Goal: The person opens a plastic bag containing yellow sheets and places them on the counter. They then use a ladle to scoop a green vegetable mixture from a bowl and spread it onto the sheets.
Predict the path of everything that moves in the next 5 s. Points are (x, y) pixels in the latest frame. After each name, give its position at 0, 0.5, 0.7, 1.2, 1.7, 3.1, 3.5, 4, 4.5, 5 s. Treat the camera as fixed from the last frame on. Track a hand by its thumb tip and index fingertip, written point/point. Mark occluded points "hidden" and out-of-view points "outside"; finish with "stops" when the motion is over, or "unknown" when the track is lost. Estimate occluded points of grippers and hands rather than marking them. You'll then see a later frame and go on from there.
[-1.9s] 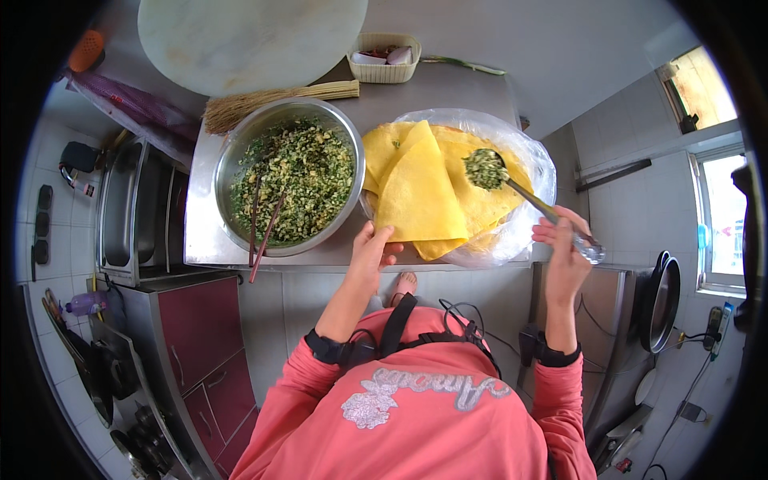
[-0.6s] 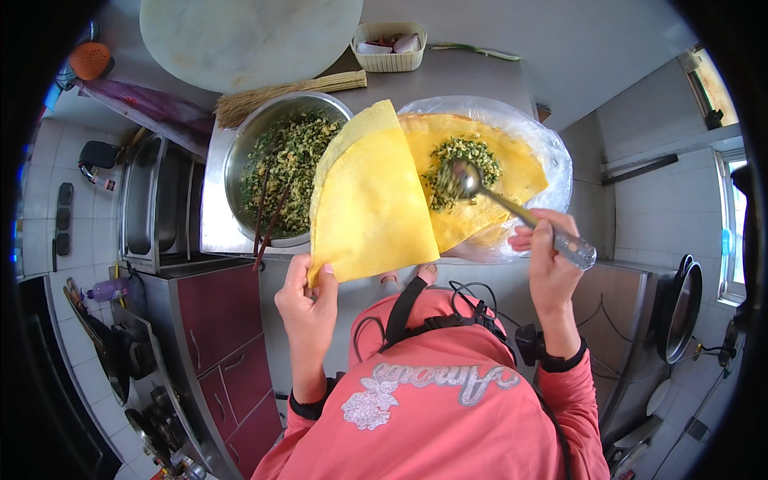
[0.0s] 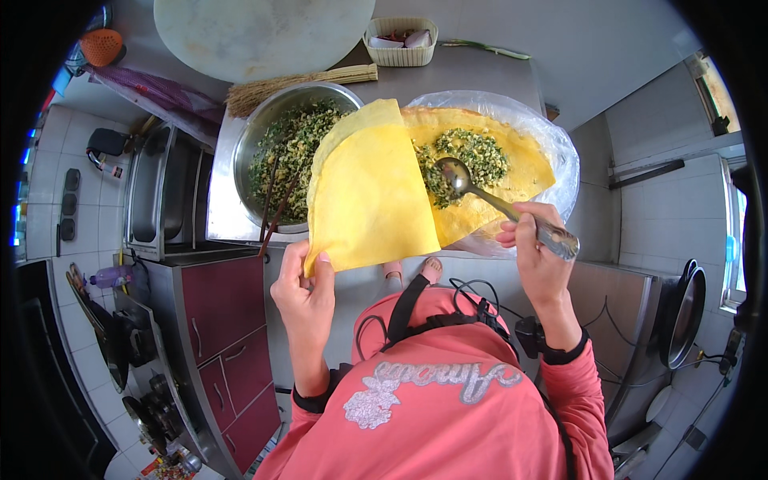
metal ladle: (498, 204) (489, 212) (513, 197) (493, 189) (497, 179) (497, 179) (535, 181) (398, 136) (387, 158) (392, 107)
folded yellow sheet: (420, 184) (421, 183) (421, 182) (429, 180) (428, 171) (439, 172) (428, 170) (415, 174) (412, 175) (419, 170)
left hand: (321, 256)/(318, 249) (327, 252)/(324, 242) (330, 252)/(327, 242) (336, 248)/(332, 237) (344, 228)/(343, 218) (339, 235)/(337, 226) (356, 245)/(350, 234) (386, 261)/(376, 246) (379, 258)/(370, 246) (379, 248)/(373, 238)
right hand: (519, 218)/(513, 211) (510, 253)/(502, 234) (526, 241)/(520, 224) (529, 218)/(531, 197) (540, 163)/(550, 163) (489, 256)/(478, 245) (548, 217)/(543, 211) (378, 149)/(368, 147) (354, 162)/(347, 169) (369, 98)/(359, 102)

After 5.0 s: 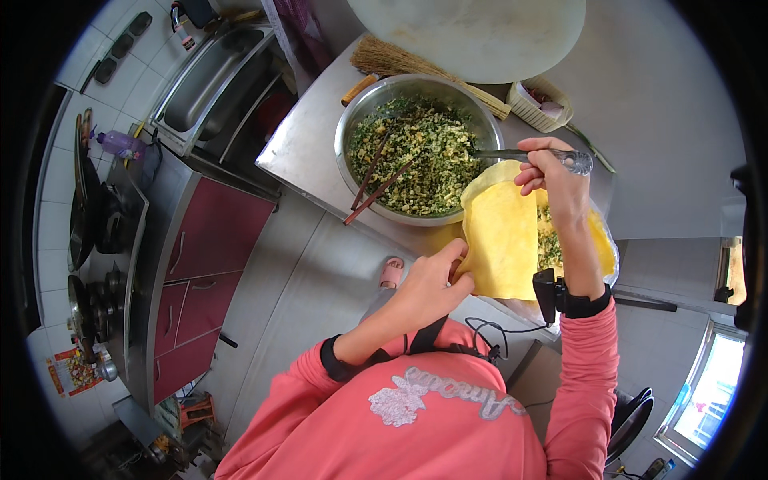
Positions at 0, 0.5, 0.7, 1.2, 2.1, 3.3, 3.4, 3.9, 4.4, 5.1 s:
metal ladle: (510, 154) (509, 155) (541, 161) (593, 253) (571, 258) (567, 260) (572, 273) (574, 292) (588, 273) (612, 269)
folded yellow sheet: (534, 232) (534, 235) (536, 238) (536, 246) stops
left hand: (466, 275)/(462, 263) (455, 274)/(455, 250) (455, 270)/(454, 237) (450, 265)/(455, 233) (454, 278)/(459, 239) (460, 291)/(465, 244) (460, 291)/(463, 245) (461, 289)/(465, 244) (463, 295)/(472, 249) (465, 293)/(478, 252)
right hand: (538, 154)/(523, 148) (558, 156)/(542, 149) (605, 178)/(589, 166) (630, 276)/(622, 265) (587, 293)/(584, 284) (600, 280)/(593, 270) (608, 292)/(601, 281) (609, 310)/(600, 300) (620, 296)/(612, 287) (641, 285)/(636, 275)

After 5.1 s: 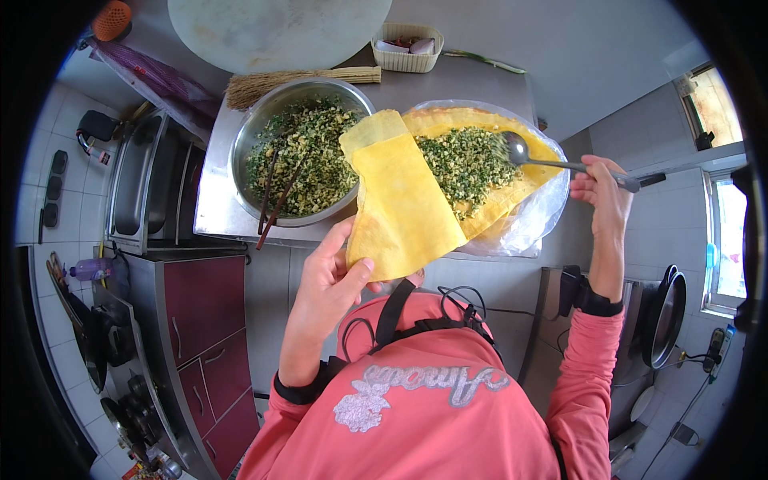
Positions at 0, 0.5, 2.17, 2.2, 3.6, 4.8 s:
metal ladle: (564, 166) (560, 167) (397, 78) (404, 75) (527, 205) (564, 194)
left hand: (371, 263)/(370, 218) (375, 259)/(372, 218) (386, 264)/(384, 225) (384, 263)/(381, 223) (356, 241)/(348, 206) (362, 246)/(352, 209)
right hand: (593, 165)/(582, 158) (579, 161)/(569, 155) (434, 55)/(419, 57) (449, 53)/(432, 54) (549, 265)/(539, 249) (590, 208)/(579, 200)

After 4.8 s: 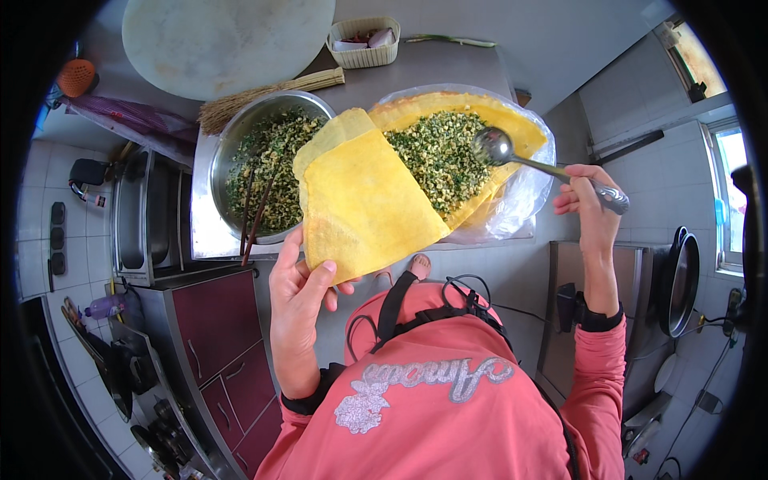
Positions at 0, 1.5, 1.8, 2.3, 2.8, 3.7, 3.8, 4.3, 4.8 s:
metal ladle: (546, 168) (538, 145) (534, 155) (496, 126) (481, 126) (497, 185) (509, 184) (440, 100) (286, 172)
folded yellow sheet: (412, 180) (404, 178) (403, 174) (394, 176) (393, 177) (388, 180) (389, 180) (375, 188) (377, 195)
left hand: (329, 257)/(318, 220) (331, 260)/(322, 218) (331, 257)/(321, 217) (339, 264)/(328, 221) (342, 266)/(331, 224) (337, 270)/(326, 228) (337, 270)/(327, 228) (362, 272)/(356, 228) (375, 281)/(371, 238)
right hand: (576, 180)/(564, 172) (568, 141)/(554, 138) (569, 149)/(555, 146) (523, 114)/(511, 114) (511, 116)/(500, 113) (526, 181)/(513, 180) (540, 181)/(527, 179) (509, 94)/(492, 93) (287, 173)/(289, 174)

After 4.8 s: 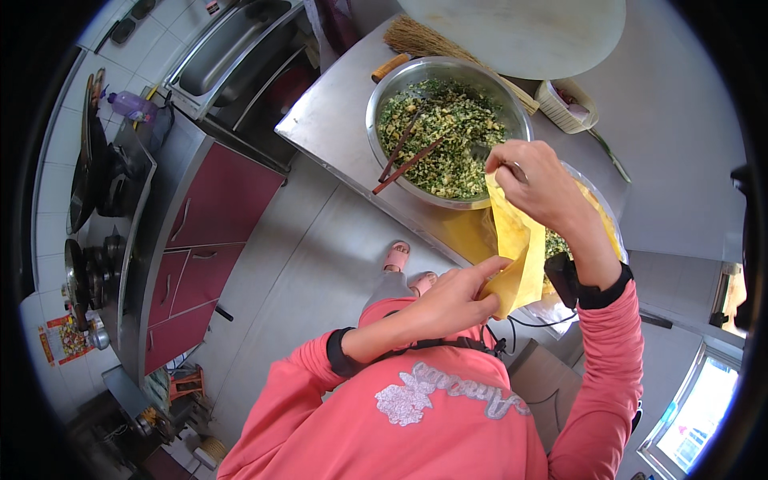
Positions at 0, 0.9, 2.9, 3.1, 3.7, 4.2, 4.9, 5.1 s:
metal ladle: (500, 161) (563, 134) (619, 291) (619, 291) (624, 296) (620, 285) (616, 304) (614, 308)
folded yellow sheet: (542, 240) (546, 236) hidden (560, 251) stops
right hand: (506, 164)/(498, 163) (603, 137)/(591, 128) (618, 310)/(615, 300) (618, 309)/(614, 300) (625, 312)/(623, 302) (632, 300)/(628, 288) (630, 322)/(628, 310) (625, 328)/(623, 316)

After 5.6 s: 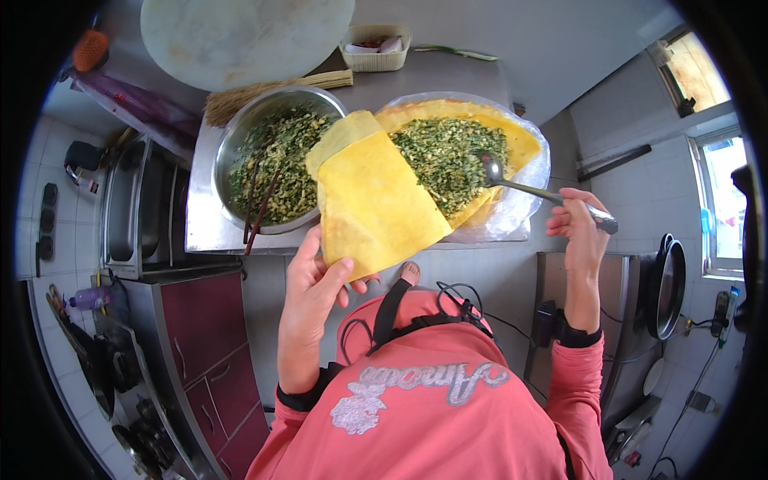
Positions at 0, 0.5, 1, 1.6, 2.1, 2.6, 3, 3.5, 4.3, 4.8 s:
metal ladle: (540, 193) (534, 192) (521, 186) (514, 181) (496, 163) (454, 141) (447, 143) (450, 165) (455, 139) (498, 134)
folded yellow sheet: (415, 180) (433, 181) (431, 178) (431, 177) (416, 176) (412, 176) stops
left hand: (347, 258)/(341, 224) (338, 251)/(329, 217) (338, 248)/(325, 215) (342, 247)/(332, 217) (352, 260)/(345, 221) stops
right hand: (570, 198)/(558, 192) (555, 193)/(539, 190) (540, 187)/(525, 186) (533, 178)/(521, 182) (521, 166)/(510, 161) (481, 140)/(468, 137) (468, 168)/(455, 162) (469, 199)/(456, 189) (478, 147)/(469, 142) (522, 139)/(512, 130)

